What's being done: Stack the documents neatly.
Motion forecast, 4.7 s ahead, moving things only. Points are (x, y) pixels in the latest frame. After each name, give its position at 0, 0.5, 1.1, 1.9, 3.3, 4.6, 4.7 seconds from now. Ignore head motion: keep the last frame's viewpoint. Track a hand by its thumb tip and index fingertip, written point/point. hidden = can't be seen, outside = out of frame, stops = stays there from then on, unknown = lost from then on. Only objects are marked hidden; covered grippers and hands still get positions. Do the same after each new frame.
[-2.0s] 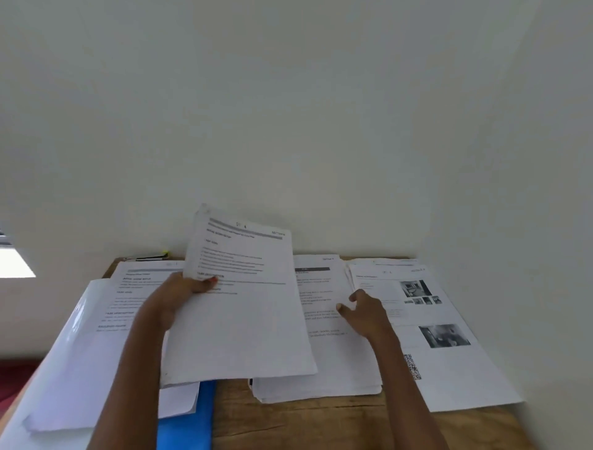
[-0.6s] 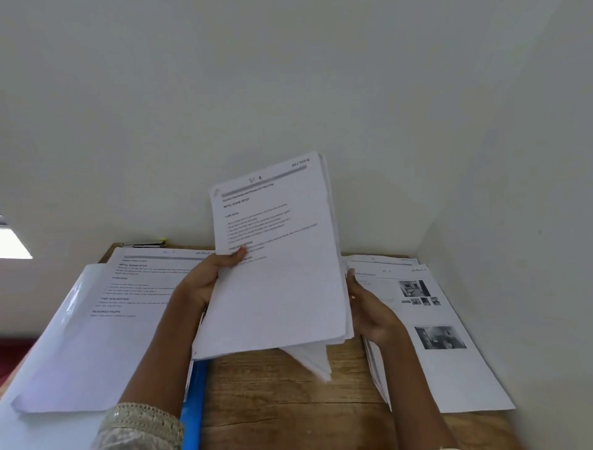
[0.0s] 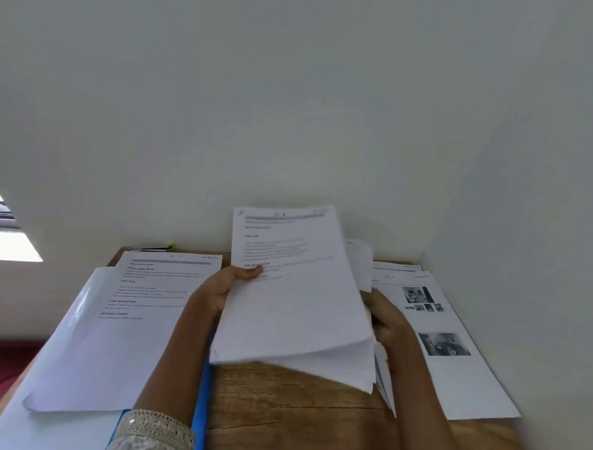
stapled document with grey header: (289, 283) (283, 316) (276, 278) stops
thick stack of loose printed pages: (343, 360) (400, 260) (356, 234) (307, 270) (286, 402) (283, 394) (284, 394)
printed sheet with dark header bar: hidden (398, 260) (356, 234) (307, 270) (286, 402) (283, 394) (284, 394)
left hand: (271, 272)/(272, 264) (260, 296)/(247, 292) (295, 245)/(285, 215) (287, 260)/(280, 239) (263, 306)/(258, 284) (261, 324)/(264, 303) (264, 328)/(265, 305)
right hand: (339, 292)/(334, 288) (432, 253)/(432, 249) (381, 257)/(386, 248) (341, 273)/(351, 246) (314, 385)/(313, 361) (321, 314)/(322, 305) (320, 314)/(321, 307)

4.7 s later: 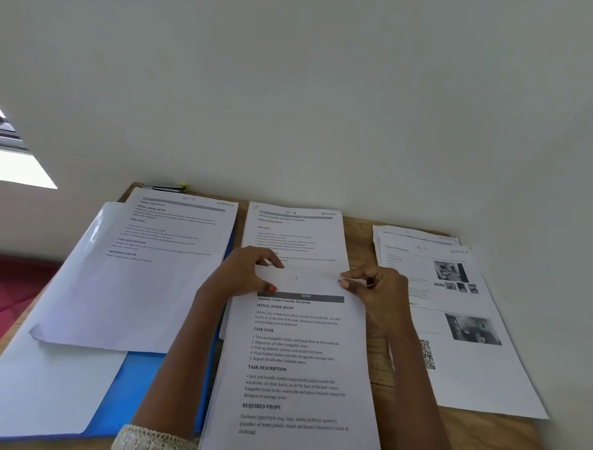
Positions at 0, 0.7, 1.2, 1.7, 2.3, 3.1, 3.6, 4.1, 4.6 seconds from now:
thick stack of loose printed pages: (292, 357) (292, 356) (292, 357) (294, 356) (294, 359) (294, 361) (294, 363) (294, 363) (236, 349)
printed sheet with dark header bar: (292, 357) (292, 356) (292, 357) (294, 356) (294, 359) (294, 361) (294, 363) (294, 363) (317, 358)
left hand: (277, 288)/(280, 264) (286, 295)/(293, 269) (280, 294)/(282, 285) (279, 295)/(279, 290) (281, 295)/(281, 284) (286, 296)/(284, 285) (286, 292)/(292, 271) (296, 301)/(291, 272) (297, 251)/(292, 267)
right hand: (341, 282)/(343, 275) (352, 278)/(347, 281) (347, 287)/(347, 294) (341, 283)/(348, 274) (349, 278)/(348, 271) (350, 281)/(349, 278) (347, 292)/(339, 287) (336, 305)/(332, 296) (367, 292)/(365, 277)

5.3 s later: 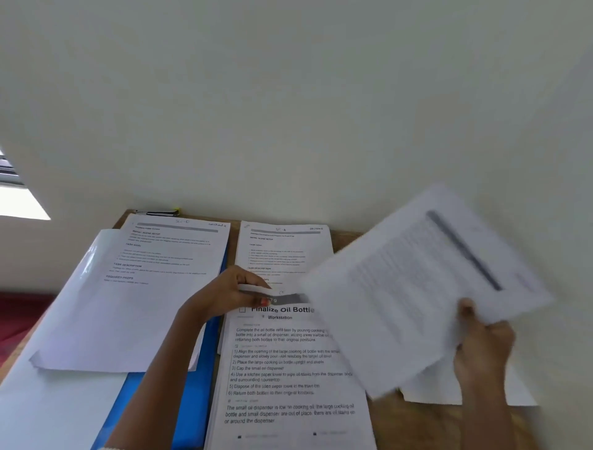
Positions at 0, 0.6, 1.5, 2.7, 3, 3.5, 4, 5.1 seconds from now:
printed sheet with dark header bar: (422, 288) (366, 272) hidden hidden hidden hidden hidden hidden
left hand: (267, 302)/(280, 294) (269, 304)/(275, 290) (293, 304)/(295, 260) (290, 310)/(302, 300) (292, 311)/(302, 301) (290, 313)/(298, 305) (289, 305)/(296, 295) (282, 231)/(290, 277)
right hand: (462, 296)/(466, 291) (408, 274)/(405, 269) (343, 334)/(327, 322) (328, 293)/(337, 280) (335, 284)/(338, 284) (324, 297)/(330, 286) (375, 243)/(380, 249) (321, 296)/(326, 304)

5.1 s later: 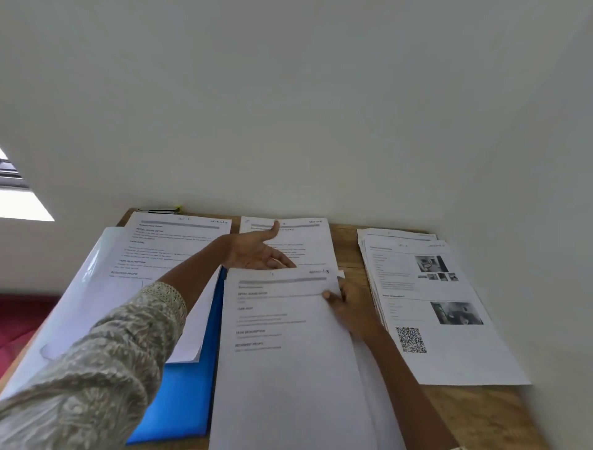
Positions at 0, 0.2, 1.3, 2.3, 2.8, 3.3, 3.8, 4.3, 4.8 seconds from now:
left hand: (282, 224)/(291, 269) (291, 278)/(302, 269) (285, 307)/(289, 301) (287, 306)/(291, 299) (291, 298)/(296, 281) (286, 307)/(298, 286) (287, 306)/(300, 290) (287, 307)/(295, 298) (287, 309)/(293, 288)
right hand: (321, 286)/(326, 294) (316, 302)/(321, 291) (320, 288)/(326, 283) (329, 291)/(327, 289) (333, 270)/(331, 274) (323, 287)/(328, 283) (327, 292)/(327, 288) (327, 283)/(331, 273) (333, 275)/(326, 268)

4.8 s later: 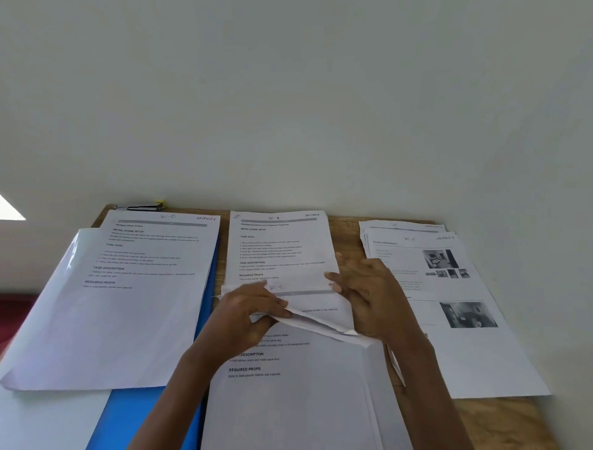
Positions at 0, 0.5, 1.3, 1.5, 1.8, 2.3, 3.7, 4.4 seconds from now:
thick stack of loose printed pages: (298, 376) (300, 375) (298, 373) (300, 375) (295, 367) (298, 363) (298, 377) (293, 372)
left hand: (282, 320)/(289, 297) (284, 320)/(292, 301) (281, 321)/(290, 308) (287, 319)/(293, 299) (283, 286)/(284, 295) (285, 275)/(291, 284) (300, 250)/(292, 290) (282, 303)/(293, 302)
right hand: (334, 281)/(325, 272) (341, 274)/(330, 285) (336, 315)/(332, 305) (336, 318)/(325, 306) unknown

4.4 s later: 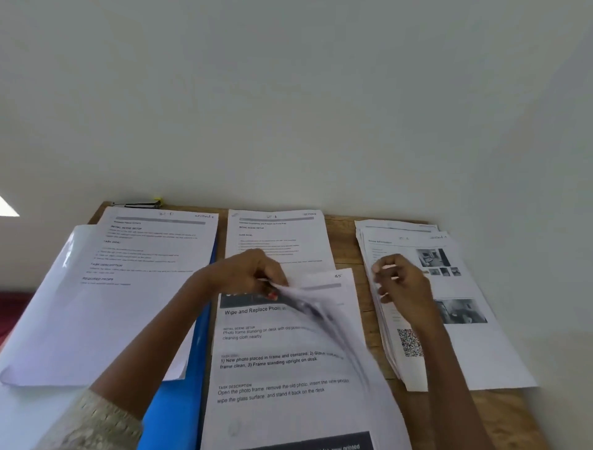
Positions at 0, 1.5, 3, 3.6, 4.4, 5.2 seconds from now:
thick stack of loose printed pages: (292, 366) (303, 356) (306, 364) (294, 374) (293, 365) (294, 345)
left hand: (281, 299)/(293, 299) (276, 322)/(291, 311) (295, 226)/(294, 287) (303, 257)/(297, 289) (275, 301)/(291, 300) (275, 300)/(287, 296)
right hand: (376, 268)/(374, 268) (334, 321)/(334, 310) (341, 304)/(347, 308) (325, 327)/(338, 313) (354, 298)/(355, 284) (329, 323)/(344, 329)

